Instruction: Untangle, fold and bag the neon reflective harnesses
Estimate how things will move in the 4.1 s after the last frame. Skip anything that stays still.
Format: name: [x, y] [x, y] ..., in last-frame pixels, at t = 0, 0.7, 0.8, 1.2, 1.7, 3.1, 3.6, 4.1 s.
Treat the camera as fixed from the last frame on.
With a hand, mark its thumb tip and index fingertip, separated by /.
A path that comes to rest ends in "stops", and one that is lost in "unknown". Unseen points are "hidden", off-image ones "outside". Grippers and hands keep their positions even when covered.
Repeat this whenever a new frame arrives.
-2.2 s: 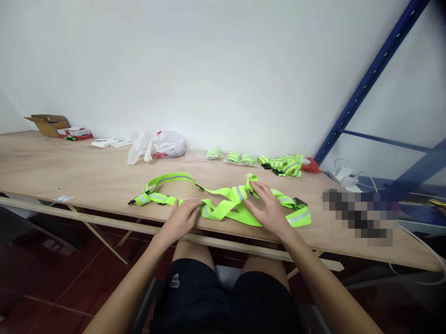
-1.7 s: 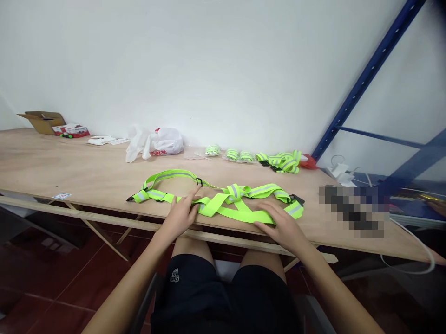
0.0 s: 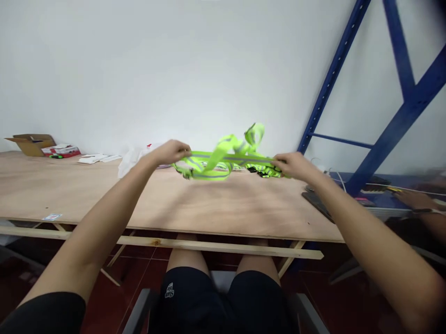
neon reflective harness with black buckles: [222, 158] [228, 170] [226, 181] [226, 199] [227, 203] [230, 184] [224, 167] [221, 166]
left hand: [190, 152]/[187, 156] [192, 158]/[192, 161] [192, 166]/[192, 170] [196, 200]/[190, 207] [223, 196]/[229, 198] [211, 182]/[205, 187] [202, 158]/[186, 162] [192, 161]/[186, 159]
right hand: [273, 161]/[272, 167] [266, 165]/[266, 167] [265, 174]/[265, 176] [264, 210]/[262, 211] [249, 199]/[239, 194] [262, 169]/[272, 174] [261, 167]/[275, 169] [275, 164]/[279, 168]

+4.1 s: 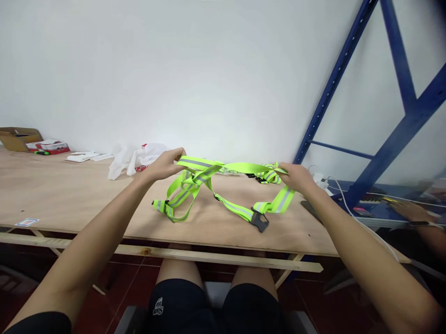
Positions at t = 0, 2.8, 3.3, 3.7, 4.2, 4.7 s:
neon reflective harness with black buckles: [220, 172] [207, 185] [210, 165] [225, 165] [220, 158] [218, 166]
left hand: [189, 166]/[183, 164] [176, 165]/[176, 168] [202, 137]/[206, 139] [221, 143]/[226, 143] [219, 140]/[225, 133] [221, 140]/[223, 143]
right hand: [276, 171]/[280, 176] [275, 199]/[273, 190] [275, 179]/[269, 177] [239, 167]/[233, 150] [225, 153]/[225, 156] [228, 144]/[233, 154]

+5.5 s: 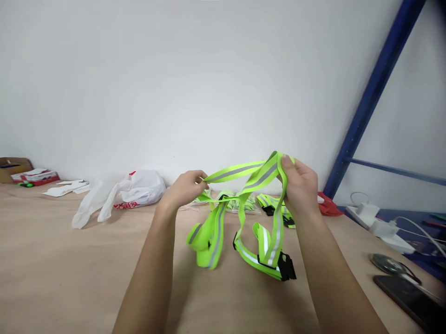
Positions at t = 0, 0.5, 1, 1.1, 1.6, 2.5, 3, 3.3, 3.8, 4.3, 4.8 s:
neon reflective harness with black buckles: [242, 199] [236, 203] [232, 200] [230, 202] [223, 204] [207, 208] [204, 209] [207, 204] [229, 213] [230, 213] [248, 228]
left hand: [207, 186]/[210, 186] [201, 173]/[201, 180] [211, 168]/[202, 179] [211, 164]/[201, 175] [205, 168]/[208, 148] [203, 147]/[199, 155] [198, 143]/[195, 146] [176, 143]/[178, 145] [201, 173]/[204, 173] [205, 183]/[200, 183] [193, 198]/[193, 185]
right hand: [283, 156]/[278, 169] [271, 159]/[266, 170] [265, 163]/[262, 174] [265, 165]/[261, 175] [256, 175]/[250, 180] [215, 214]/[215, 202] [217, 206]/[219, 209] [242, 198]/[245, 204] [275, 170]/[278, 176] [278, 166]/[286, 179] [301, 170]/[321, 189]

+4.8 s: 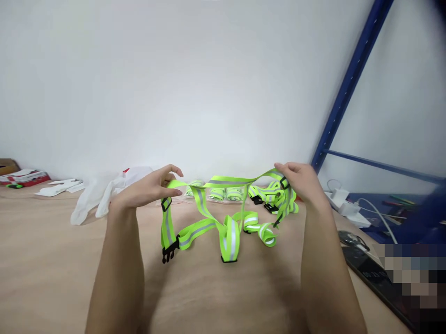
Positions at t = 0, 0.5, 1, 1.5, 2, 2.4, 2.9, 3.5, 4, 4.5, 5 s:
neon reflective harness with black buckles: [229, 213] [214, 201] [211, 256] [211, 248] [197, 225] [201, 228] [194, 228] [193, 229] [197, 228] [198, 229] [199, 233]
left hand: [181, 192]/[181, 180] [148, 177]/[153, 175] [141, 269]/[152, 249] [210, 290]/[218, 261] [237, 216]/[241, 203] [232, 209]/[232, 204] [225, 202]/[224, 205] [215, 199]/[217, 199] [201, 190]/[201, 193] [203, 192]/[204, 189] [222, 214]/[228, 204]
right hand: [274, 164]/[289, 179] [271, 166]/[283, 180] [280, 270]/[295, 290] [285, 243]/[287, 245] [270, 213]/[268, 210] [274, 211]/[273, 214] [291, 201]/[276, 212] [273, 220]/[271, 208] [264, 222]/[265, 216] [266, 237]/[259, 226] [261, 225]/[269, 233]

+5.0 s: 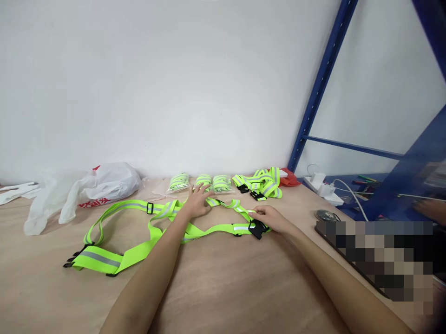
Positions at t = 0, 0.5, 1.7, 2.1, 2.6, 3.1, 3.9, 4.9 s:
left hand: [208, 206]/[215, 195] [219, 203]/[213, 208] [210, 199]/[209, 201] [219, 208]/[214, 204] [212, 205]/[213, 203] [208, 193]/[210, 190] [193, 182]/[194, 179] [181, 165]/[182, 166]
right hand: [247, 213]/[255, 220] [251, 210]/[258, 215] [252, 210]/[254, 204] [253, 210]/[252, 203] [253, 210]/[251, 201] [252, 211]/[251, 211] [249, 212]/[253, 218] [255, 213]/[258, 210]

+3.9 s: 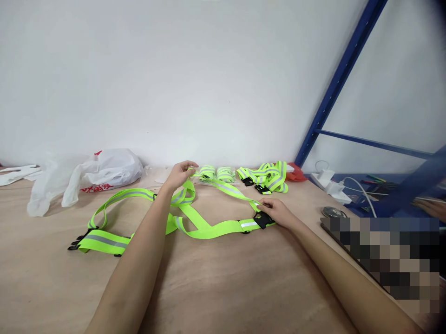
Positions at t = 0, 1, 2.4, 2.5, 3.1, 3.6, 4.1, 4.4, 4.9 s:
left hand: [199, 172]/[199, 169] [187, 153]/[188, 155] [273, 243]/[269, 222] [273, 243]/[268, 221] [272, 243]/[264, 221] [272, 243]/[264, 216] [266, 231]/[261, 202] [265, 231]/[268, 213] [260, 224]/[264, 209]
right hand: [255, 206]/[258, 211] [261, 207]/[264, 204] [276, 212]/[265, 198] [275, 211]/[265, 200] [274, 210]/[275, 210] [281, 194]/[280, 195] [271, 197]/[273, 200] [265, 197]/[261, 194] [271, 196]/[268, 188]

